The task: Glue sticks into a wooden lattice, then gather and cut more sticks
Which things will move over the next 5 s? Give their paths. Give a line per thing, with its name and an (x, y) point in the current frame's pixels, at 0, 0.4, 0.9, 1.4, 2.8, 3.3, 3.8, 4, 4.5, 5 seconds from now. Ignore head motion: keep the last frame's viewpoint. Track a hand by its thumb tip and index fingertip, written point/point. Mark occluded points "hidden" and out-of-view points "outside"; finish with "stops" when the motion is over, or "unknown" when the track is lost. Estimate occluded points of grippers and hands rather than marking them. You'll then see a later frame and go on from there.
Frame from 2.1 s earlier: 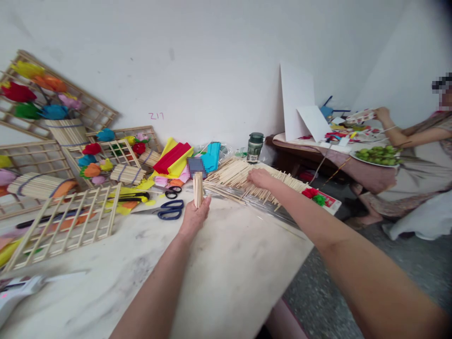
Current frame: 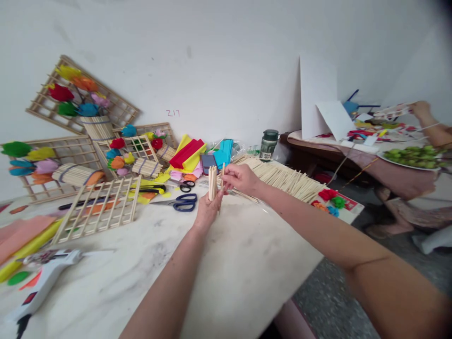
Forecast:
single wooden stick: hidden hidden hidden hidden (240, 178) (221, 189) (217, 189) hidden hidden hidden
left hand: (224, 190)/(225, 194) (221, 190)/(222, 198) (222, 192)/(217, 201) (224, 191)/(218, 202) (223, 190)/(224, 193) (224, 192)/(223, 195) (226, 193)/(220, 200) (226, 193)/(219, 202) stops
right hand: (222, 177)/(225, 180) (215, 180)/(218, 183) (228, 172)/(224, 173) (269, 180)/(267, 181) (242, 161)/(242, 161) (220, 177)/(222, 176) (218, 179)/(216, 179) (220, 179)/(218, 178) (264, 176)/(262, 178) (263, 182)/(263, 182)

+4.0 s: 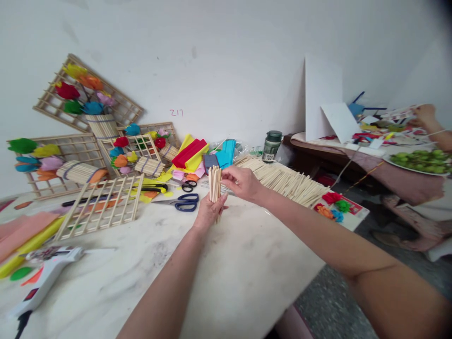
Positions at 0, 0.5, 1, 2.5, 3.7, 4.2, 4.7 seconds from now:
right hand: (222, 180)/(221, 178) (267, 177)/(265, 180) (266, 183)/(265, 184) (268, 177)/(265, 179) unknown

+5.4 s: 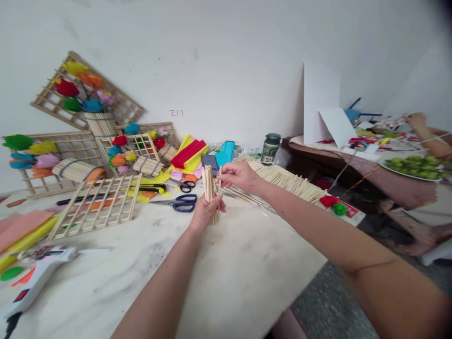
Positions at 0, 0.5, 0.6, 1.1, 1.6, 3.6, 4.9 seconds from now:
right hand: (217, 178)/(220, 179) (216, 182)/(218, 180) (216, 181)/(217, 175) (217, 181)/(217, 177) (219, 177)/(208, 170) (264, 178)/(260, 180) (218, 183)/(215, 173)

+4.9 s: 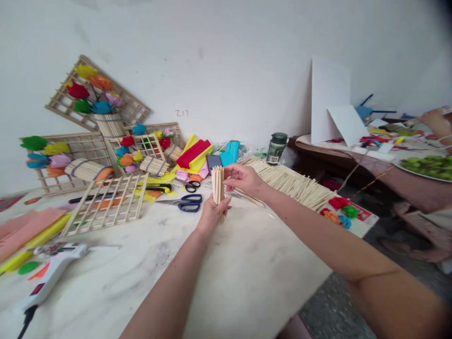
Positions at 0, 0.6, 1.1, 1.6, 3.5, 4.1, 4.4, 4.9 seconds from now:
single wooden stick: hidden hidden hidden hidden hidden hidden (255, 177) (231, 191)
right hand: (224, 183)/(221, 174) (248, 167)/(243, 164) (274, 186)/(271, 186) (276, 184)/(274, 185) (275, 183)/(275, 185) (273, 179)/(272, 181) (254, 161)/(256, 162) (229, 178)/(231, 178)

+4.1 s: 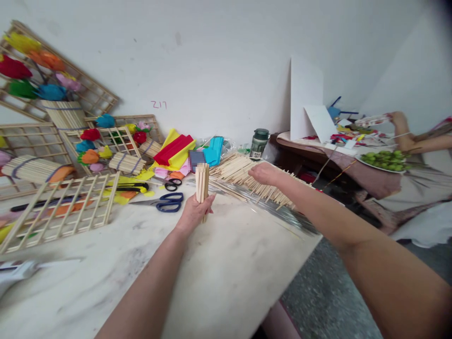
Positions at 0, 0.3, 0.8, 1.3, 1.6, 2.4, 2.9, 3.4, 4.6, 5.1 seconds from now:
single wooden stick: hidden (236, 172) (211, 188) (207, 185) (207, 188) hidden hidden hidden hidden hidden
right hand: (255, 175)/(254, 177) (235, 157)/(237, 158) (208, 175)/(212, 174) (206, 176)/(209, 174) (204, 177)/(207, 173) (256, 180)/(253, 179) (251, 180)/(252, 177) unknown

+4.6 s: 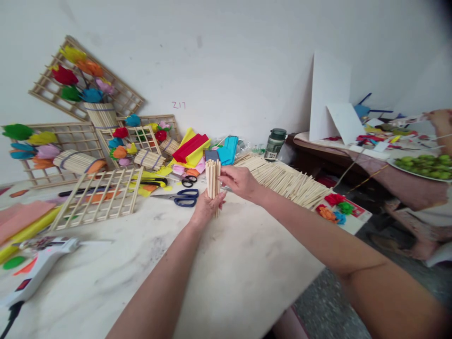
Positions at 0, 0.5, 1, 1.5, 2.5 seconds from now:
right hand: (220, 178)/(218, 177) (229, 174)/(217, 159) (232, 172)/(221, 158) (271, 178)/(269, 180) (261, 179)/(263, 180)

